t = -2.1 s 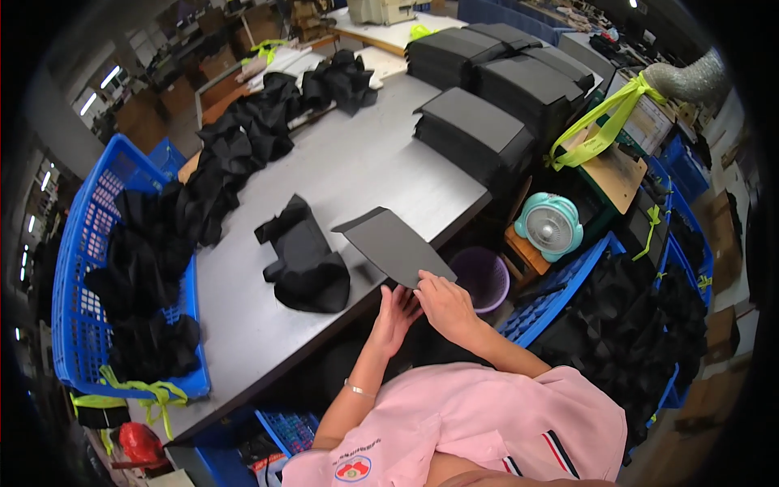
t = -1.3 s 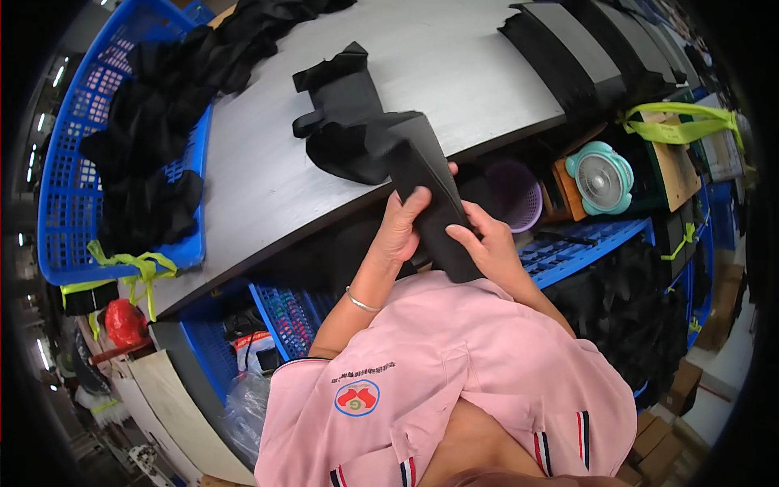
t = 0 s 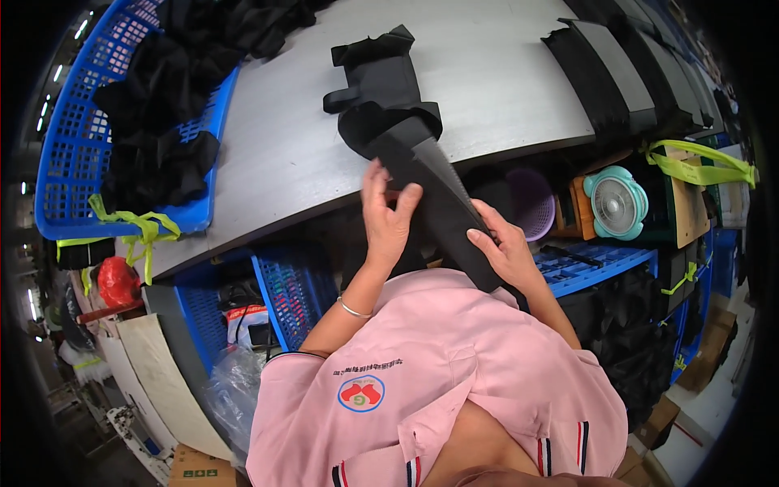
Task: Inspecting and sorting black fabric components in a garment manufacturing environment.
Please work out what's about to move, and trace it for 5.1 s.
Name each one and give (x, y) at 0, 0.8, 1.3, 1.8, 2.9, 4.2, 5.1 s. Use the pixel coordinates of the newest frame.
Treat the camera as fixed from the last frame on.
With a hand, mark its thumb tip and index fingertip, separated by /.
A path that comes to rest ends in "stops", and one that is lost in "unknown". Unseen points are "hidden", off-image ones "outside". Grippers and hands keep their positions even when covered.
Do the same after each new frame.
black fabric sleeve with loop: (383, 85) (448, 126) (479, 124) (475, 135) (430, 122) (428, 108) (406, 102)
left hand: (412, 185)/(397, 163) (469, 214)/(494, 207) (452, 192)/(449, 142) (458, 208)/(463, 151) (389, 187)/(398, 171) (422, 184)/(430, 191) (451, 149)/(462, 136)
right hand: (470, 237)/(467, 204) (446, 186)/(444, 178) (499, 139)/(482, 126) (495, 146)/(474, 140) (430, 167)/(422, 155) (420, 165)/(419, 156) (407, 181)/(403, 177)

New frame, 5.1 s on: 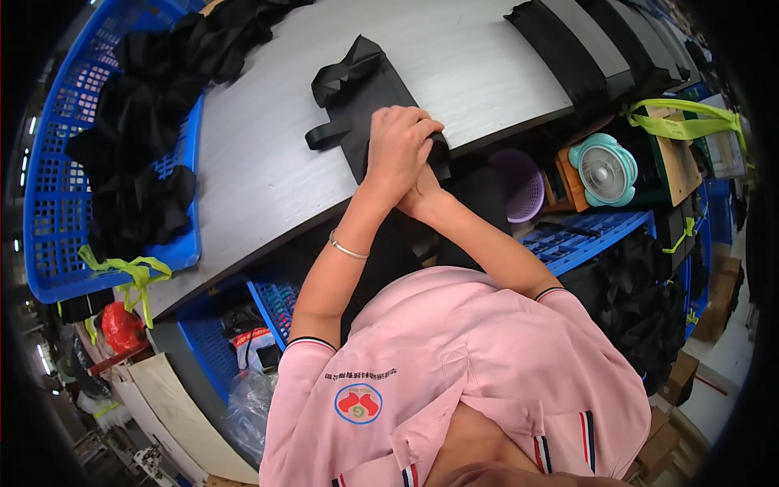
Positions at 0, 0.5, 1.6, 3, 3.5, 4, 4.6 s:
black fabric sleeve with loop: (375, 103) (398, 127) (428, 193) (614, 255) hidden hidden hidden
left hand: (428, 145)/(437, 129) (350, 166)/(342, 156) (390, 183)/(393, 171) (406, 215)/(406, 208) (397, 224)/(396, 217) (395, 206)/(396, 197) (243, 64)/(233, 65)
right hand: (389, 184)/(385, 180) (405, 200)/(394, 184) (453, 163)/(448, 164) (620, 281)/(625, 276) (578, 332)/(603, 327) (592, 306)/(595, 309) (507, 256)/(510, 241)

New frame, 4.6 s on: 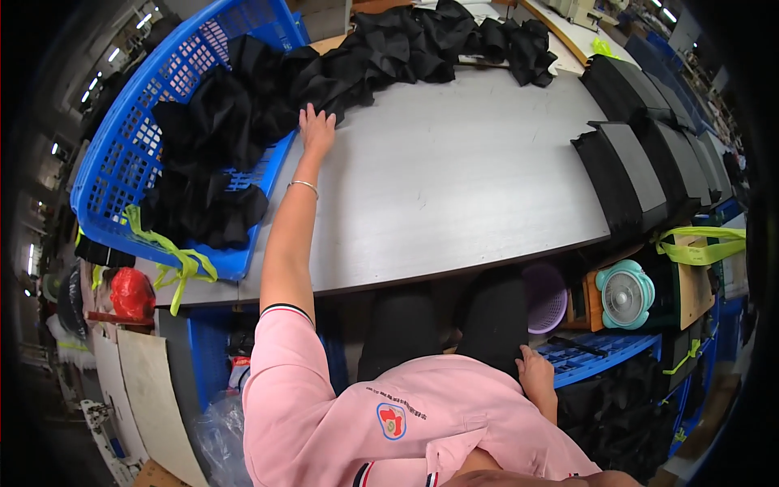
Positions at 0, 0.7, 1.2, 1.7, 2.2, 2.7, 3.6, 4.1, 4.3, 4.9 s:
black fabric sleeve with loop: (329, 89) (429, 221) (485, 270) (488, 314) (490, 309) (508, 268) (428, 241) (453, 293) (450, 307) (435, 336)
left hand: (335, 117)/(324, 114) (437, 262)/(443, 254) (492, 353)/(500, 344) (444, 234)/(448, 236) (446, 251)/(444, 261) (488, 312)/(477, 274) (383, 197)/(391, 201) (438, 265)/(443, 266) (409, 253)/(428, 258) (444, 304)/(457, 287)
right hand: (518, 361)/(524, 348) (446, 280)/(442, 269) (469, 227)/(465, 209) (457, 273)/(468, 249) (472, 268)/(478, 246) (495, 253)/(500, 257) (471, 303)/(470, 286) (477, 279)/(461, 270) (463, 272)/(449, 272) (364, 317)/(382, 326)

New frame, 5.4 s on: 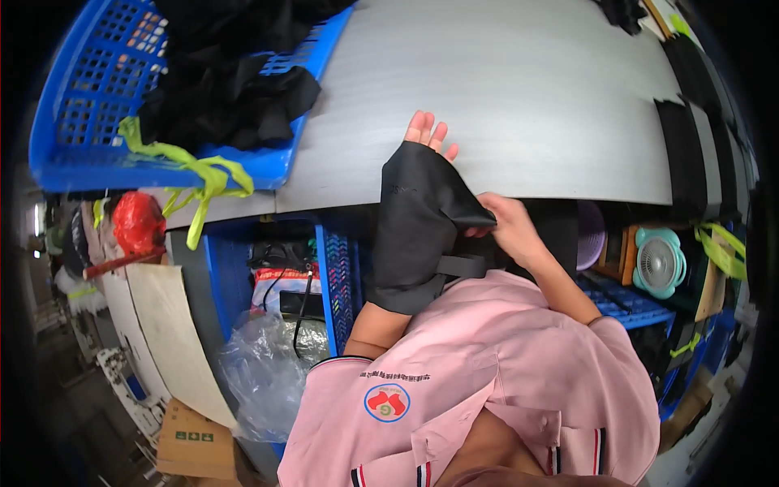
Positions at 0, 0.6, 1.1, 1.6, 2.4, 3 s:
black fabric sleeve with loop: (420, 225) (452, 249) (492, 212) (514, 235) (522, 115) (576, 140)
left hand: (413, 131)/(418, 114) (342, 154)/(328, 117) (513, 213)/(515, 177) (541, 234)/(544, 203) (475, 147)/(442, 122) (544, 144)/(552, 138)
right hand: (478, 210)/(467, 214) (541, 215)/(532, 222) (568, 213)/(582, 166) (570, 211)/(578, 193) (584, 168)/(577, 157) (583, 165)/(573, 145)

